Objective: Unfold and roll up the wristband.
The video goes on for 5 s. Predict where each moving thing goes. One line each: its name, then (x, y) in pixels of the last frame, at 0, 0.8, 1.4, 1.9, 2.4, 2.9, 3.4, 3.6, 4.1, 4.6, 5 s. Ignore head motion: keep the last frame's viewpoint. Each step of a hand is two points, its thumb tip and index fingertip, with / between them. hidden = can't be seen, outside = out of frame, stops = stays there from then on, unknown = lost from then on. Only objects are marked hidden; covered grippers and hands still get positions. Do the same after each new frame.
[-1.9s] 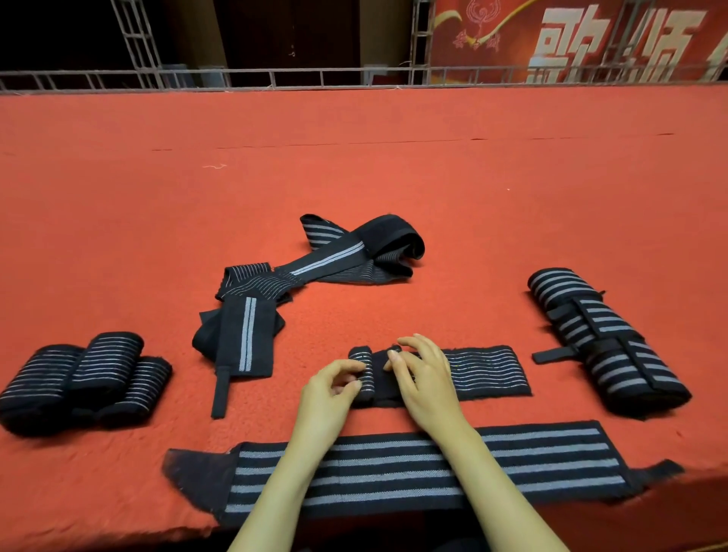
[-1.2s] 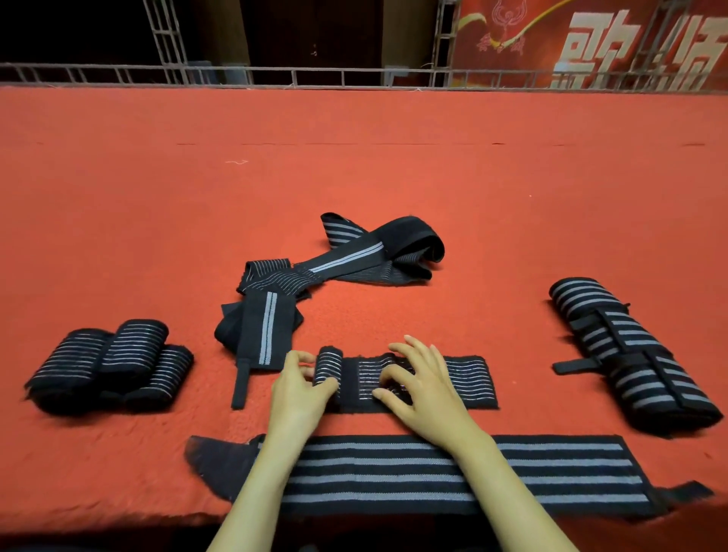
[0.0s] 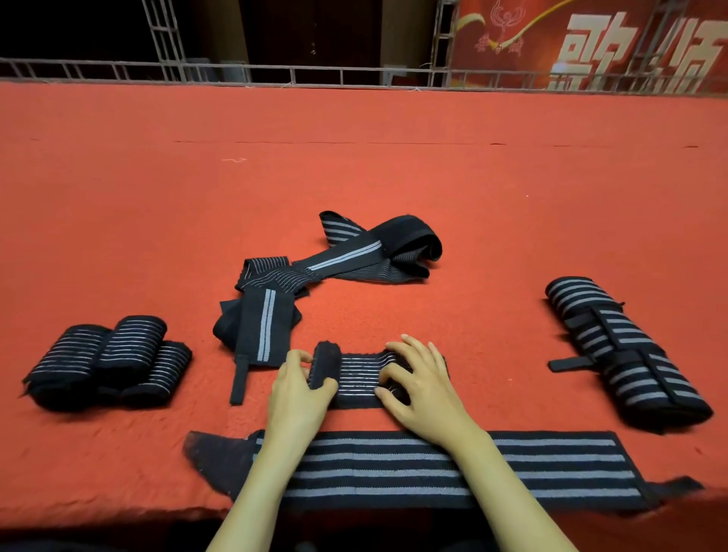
black pinstriped wristband: (359, 378) (385, 375) (371, 368) (382, 367) (389, 364) (412, 367) (394, 356) (397, 358) (401, 361) (321, 350) (206, 354)
left hand: (331, 376)/(317, 359) (368, 380)/(351, 358) (355, 379)/(343, 348) (366, 373)/(378, 363) (389, 371)/(373, 349) (406, 369)/(388, 341) (389, 371)/(389, 328) (390, 368)/(395, 335) (390, 372)/(387, 338) (306, 357)/(307, 329) (173, 359)/(172, 341)
right hand: (378, 387)/(384, 384) (422, 358)/(441, 343) (403, 370)/(409, 330) (407, 368)/(409, 336) (417, 364)/(415, 340) (411, 356)/(421, 328) (401, 372)/(400, 326) (402, 369)/(403, 324) (401, 383)/(407, 321) (319, 365)/(317, 324) (194, 352)/(220, 325)

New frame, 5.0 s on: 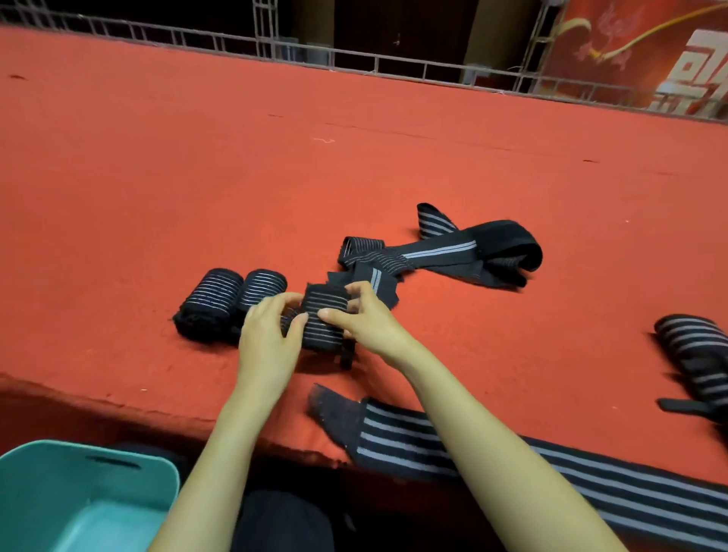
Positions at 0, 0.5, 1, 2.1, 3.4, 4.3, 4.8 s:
black pinstriped wristband: (324, 318) (299, 342) (231, 362) (195, 364) stops
black wristband with double gray stripe: (373, 285) (373, 285) (373, 285) (372, 292) (485, 340) (488, 339) (501, 344)
left hand: (302, 316)/(302, 299) (287, 345)/(281, 327) (237, 378)/(225, 349) (380, 322)/(368, 292) (389, 307)/(406, 296) (346, 296)/(335, 275) (348, 303)/(358, 294)
right hand: (319, 313)/(338, 294) (289, 333)/(313, 317) (253, 353)/(268, 338) (413, 331)/(414, 308) (580, 334)/(554, 331) (412, 323)/(397, 313) (454, 361)/(429, 345)

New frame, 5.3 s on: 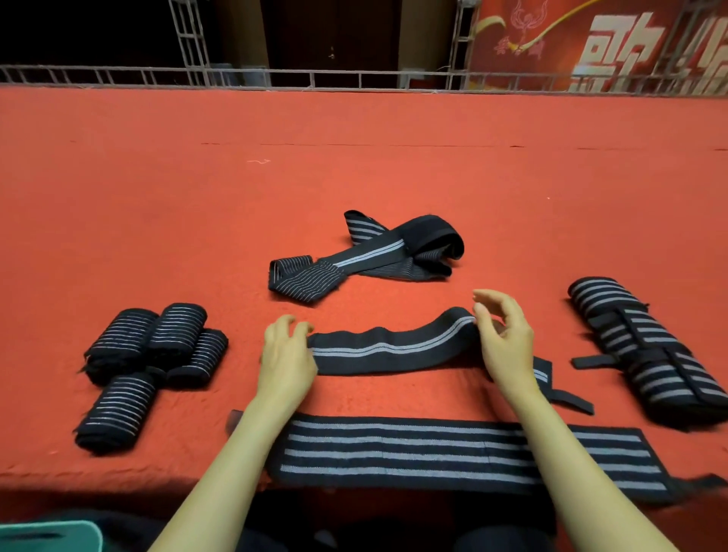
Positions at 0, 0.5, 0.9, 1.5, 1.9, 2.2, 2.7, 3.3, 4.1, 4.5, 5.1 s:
black wristband with double gray stripe: (409, 346) (420, 347) (433, 343) (429, 350) (422, 349) (414, 355) stops
black double-stripe wristband with velcro patch: (386, 249) (386, 249) (386, 249) (386, 249) (386, 249) (386, 249) (391, 249) (404, 249) (452, 278) (462, 324) (455, 306)
left hand: (300, 350)/(306, 328) (374, 360)/(373, 330) (386, 367)/(373, 336) (387, 348)/(390, 331) (387, 338)/(388, 326) (358, 285)/(355, 266) (323, 281)/(318, 275) (311, 282)/(312, 281) (394, 295)/(384, 266) (451, 317)/(437, 291) (413, 295)/(409, 286)
right hand: (479, 306)/(473, 292) (475, 383)/(473, 354) (518, 349)/(500, 325) (449, 353)/(442, 343) (439, 341)/(431, 326) (400, 281)/(400, 258) (346, 277)/(344, 249) (345, 279)/(353, 249) (468, 283)/(474, 272) (493, 326)/(475, 315) (458, 290)/(448, 273)

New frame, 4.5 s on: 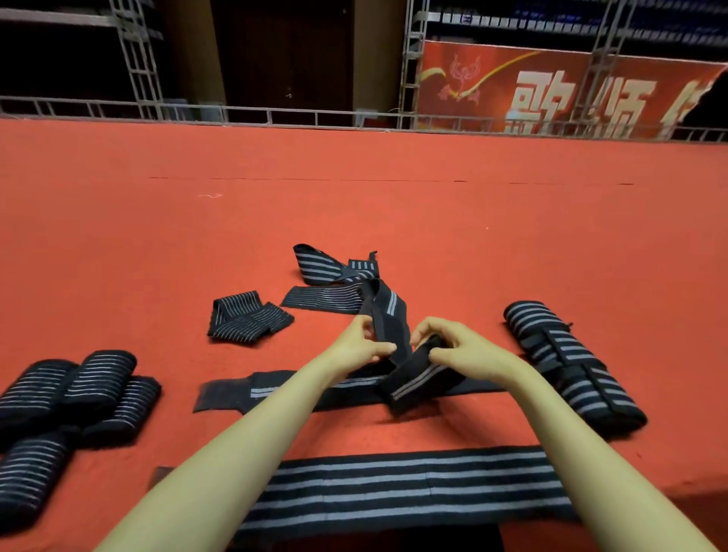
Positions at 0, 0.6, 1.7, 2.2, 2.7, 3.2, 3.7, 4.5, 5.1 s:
black double-stripe wristband with velcro patch: (404, 353) (401, 334) (410, 328) (399, 346) (379, 369) (356, 347) (350, 365) (354, 377) (369, 379)
black pinstriped wristband: (328, 298) (328, 298) (322, 285) (304, 295) stops
left hand: (393, 347)/(380, 322) (359, 326)/(355, 318) (306, 296)/(302, 279) (358, 329)/(367, 322) (278, 352)/(284, 341) (234, 347)/(239, 335) (217, 370)/(208, 348) (204, 388)/(199, 357) (219, 393)/(222, 367)
right hand: (430, 354)/(412, 345) (402, 319)/(393, 303) (409, 295)/(405, 293) (378, 306)/(378, 297) (430, 355)/(432, 346) (474, 299)/(466, 291) (433, 356)/(430, 348) (397, 367)/(399, 348) (418, 359)/(422, 343)

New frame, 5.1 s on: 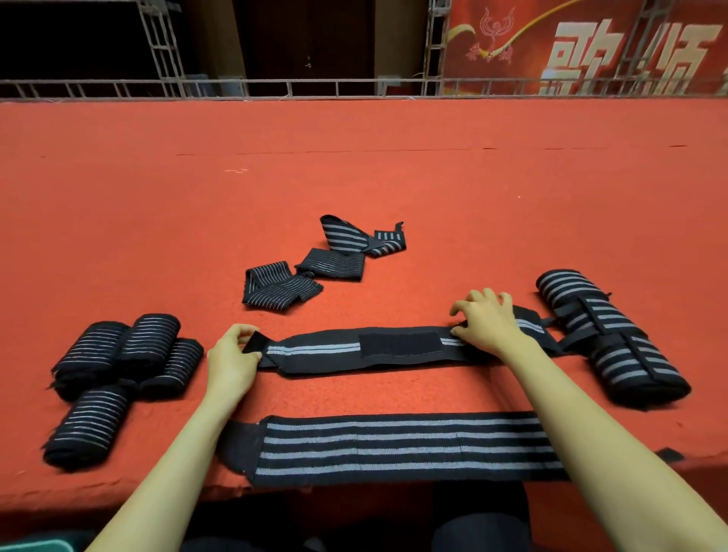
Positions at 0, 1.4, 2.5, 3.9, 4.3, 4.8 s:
black wristband with double gray stripe: (387, 368) (412, 362) (408, 360) (428, 355) (421, 354) (419, 354)
black double-stripe wristband with velcro patch: (398, 345) (408, 344) (398, 344) (413, 345) stops
left hand: (256, 355)/(258, 331) (252, 355)/(225, 353) (249, 348)/(248, 337) (294, 355)/(279, 334) (291, 346)/(279, 327) (311, 356)/(308, 339)
right hand: (447, 326)/(450, 311) (319, 371)/(321, 343) (303, 369)/(295, 345) (330, 369)/(324, 341) (321, 372)/(315, 343) (332, 374)/(332, 337)

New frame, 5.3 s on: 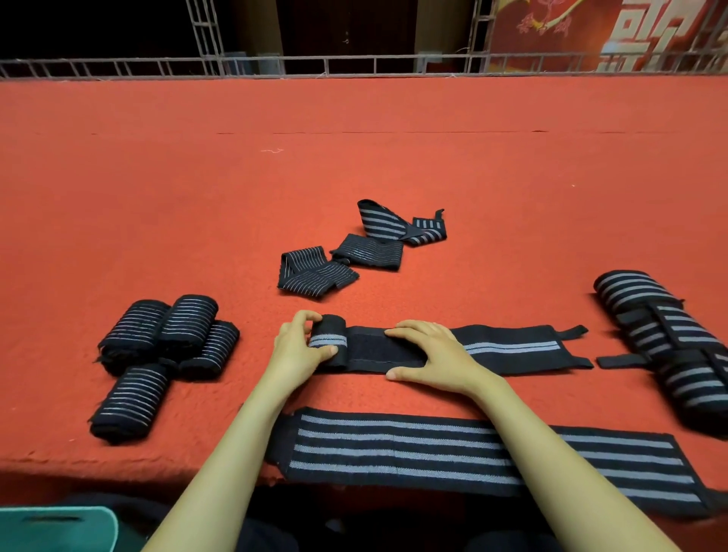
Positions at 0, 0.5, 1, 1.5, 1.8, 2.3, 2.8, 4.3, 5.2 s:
black wristband with double gray stripe: (392, 363) (396, 362) (407, 361) (380, 360) (370, 360) (394, 354) (423, 340) (449, 329) (512, 344)
black double-stripe wristband with velcro patch: (392, 347) (393, 346) (404, 348) (377, 348) (368, 347) (390, 344) (421, 332) (449, 324) (512, 348)
left hand: (335, 349)/(327, 320) (353, 345)/(363, 313) (375, 341)/(362, 321) (354, 333)/(332, 323) (356, 339)/(336, 317) (382, 347)/(367, 318) (423, 342)/(414, 301) (477, 344)/(444, 307) (522, 376)/(506, 322)
right hand: (386, 372)/(385, 329) (395, 373)/(394, 329) (412, 374)/(406, 330) (380, 378)/(375, 333) (378, 375)/(379, 336) (413, 373)/(410, 329) (435, 376)/(433, 332) (469, 376)/(465, 335) (519, 376)/(518, 309)

